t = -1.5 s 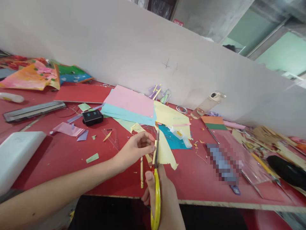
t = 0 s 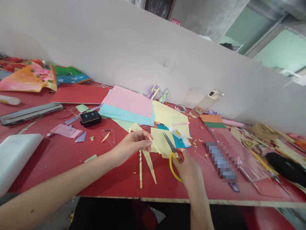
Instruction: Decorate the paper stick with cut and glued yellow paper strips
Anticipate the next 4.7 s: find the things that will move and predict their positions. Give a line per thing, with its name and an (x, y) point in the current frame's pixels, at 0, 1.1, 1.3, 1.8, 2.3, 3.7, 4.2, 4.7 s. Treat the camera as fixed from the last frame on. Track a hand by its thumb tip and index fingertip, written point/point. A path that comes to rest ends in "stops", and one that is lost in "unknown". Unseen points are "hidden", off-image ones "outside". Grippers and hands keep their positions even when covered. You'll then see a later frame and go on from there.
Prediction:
yellow and red handled scissors: (175, 153) (185, 160) stops
thin yellow paper strip: (153, 144) (150, 134) (147, 131) (148, 133) (148, 134) (146, 131) stops
left hand: (153, 142)/(152, 141) (148, 132)/(148, 134) (146, 128)/(145, 131) (147, 132)/(148, 132) (147, 133)/(149, 134) (145, 130)/(145, 127) (145, 129)/(143, 126) (146, 131)/(144, 131)
right hand: (175, 155)/(178, 151) (154, 136)/(151, 136) (152, 133)/(148, 132) (154, 134)/(152, 133) (153, 136)/(152, 135) (151, 137)/(151, 134) (172, 129)/(171, 125) (175, 127)/(176, 125)

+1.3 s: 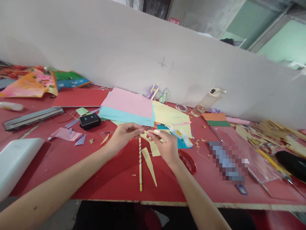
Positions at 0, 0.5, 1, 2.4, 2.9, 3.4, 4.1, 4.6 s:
white glue bottle with yellow label: (177, 133) (177, 133) (177, 133) (177, 133) (177, 129) (178, 127) (166, 134) (165, 135)
right hand: (151, 134)/(147, 133) (153, 135)/(152, 134) (152, 137)/(151, 136) (150, 138)/(151, 135) (173, 129)/(171, 125) (175, 127)/(176, 125) (162, 133)/(165, 133) (161, 135)/(166, 134)

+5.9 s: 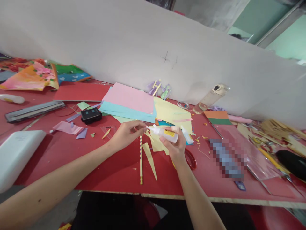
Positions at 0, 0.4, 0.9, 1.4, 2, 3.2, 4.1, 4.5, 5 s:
white glue bottle with yellow label: (166, 134) (165, 135) (168, 131) (167, 131) (165, 131) (163, 130) stops
thin yellow paper strip: (145, 128) (145, 130) (145, 129) (146, 131) (143, 126) (144, 127) (146, 136) (143, 134) (143, 133)
left hand: (147, 129)/(148, 131) (144, 130)/(145, 131) (144, 128)/(146, 130) (146, 132)/(149, 133) (144, 131)/(146, 133) (145, 131)/(146, 133) (146, 138)/(149, 140) (145, 136)/(146, 139) (143, 130)/(145, 134)
right hand: (161, 137)/(165, 130) (158, 140)/(163, 133) (166, 133)/(167, 128) (166, 132)/(166, 128) (163, 130)/(164, 128) (163, 129)/(163, 126) (164, 127)/(161, 129) (163, 129)/(163, 128) (164, 130)/(163, 127)

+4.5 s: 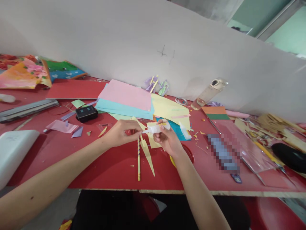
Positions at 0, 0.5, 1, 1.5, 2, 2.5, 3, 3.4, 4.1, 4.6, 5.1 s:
white glue bottle with yellow label: (158, 128) (158, 127) (158, 126) (158, 127) (157, 131) (155, 133) (163, 130) (157, 130) (169, 129) stops
thin yellow paper strip: (140, 131) (140, 130) (141, 128) (141, 125) (136, 133) (142, 128) (144, 133) (145, 129) (141, 122) stops
left hand: (142, 133)/(143, 136) (140, 127)/(142, 131) (142, 128)/(143, 129) (140, 128)/(142, 130) (138, 123)/(139, 128) (138, 123)/(139, 127) (146, 133)/(144, 139) (148, 133)/(146, 134) (142, 123)/(144, 123) stops
right hand: (160, 126)/(160, 125) (161, 127)/(160, 124) (160, 125)/(159, 123) (161, 122)/(159, 128) (167, 127)/(157, 125) (162, 129)/(153, 127) (172, 125)/(162, 124) (165, 127)/(157, 126) (168, 127)/(169, 126) stops

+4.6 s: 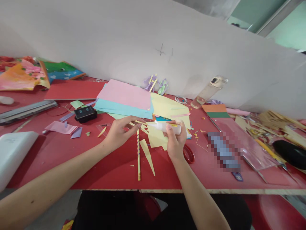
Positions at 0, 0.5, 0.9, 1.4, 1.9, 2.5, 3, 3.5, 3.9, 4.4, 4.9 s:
white glue bottle with yellow label: (168, 127) (169, 127) (169, 127) (169, 127) (169, 127) (168, 128) (168, 128) (173, 125) (166, 117) (160, 120) (158, 123)
right hand: (168, 124)/(168, 124) (168, 124)/(169, 125) (169, 123)/(170, 124) (169, 124)/(169, 124) (168, 124)/(169, 124) (167, 124)/(169, 124) (167, 125)/(168, 124) (178, 122)/(175, 122) (165, 121)/(164, 117) (158, 125)/(159, 117) (154, 127)/(156, 117)

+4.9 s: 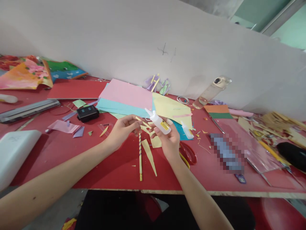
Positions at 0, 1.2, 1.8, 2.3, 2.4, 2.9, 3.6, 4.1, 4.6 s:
thin yellow paper strip: (143, 123) (145, 123) (144, 123) (145, 124) (145, 124) (146, 124) (146, 126) (144, 114) (147, 121)
left hand: (143, 121)/(144, 124) (144, 123)/(144, 123) (144, 122)/(144, 122) (145, 123)/(144, 121) (145, 123)/(144, 122) (145, 124)/(146, 122) (147, 126)/(147, 127) (139, 116)/(140, 116) (143, 122)/(145, 121)
right hand: (156, 127)/(159, 117) (153, 126)/(156, 117) (154, 127)/(157, 116) (155, 126)/(160, 117) (156, 125)/(161, 116) (156, 126)/(160, 116) (156, 127)/(159, 116) (164, 121)/(163, 117) (160, 124)/(158, 119)

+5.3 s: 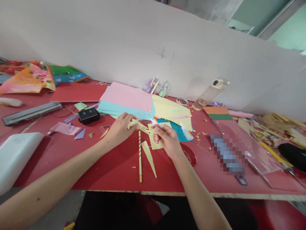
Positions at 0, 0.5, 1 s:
thin yellow paper strip: (153, 129) (160, 128) (162, 122)
left hand: (137, 124)/(137, 120) (132, 124)/(134, 122) (139, 122)/(143, 121)
right hand: (156, 127)/(152, 128) (162, 125)/(161, 125) (168, 120)/(167, 122)

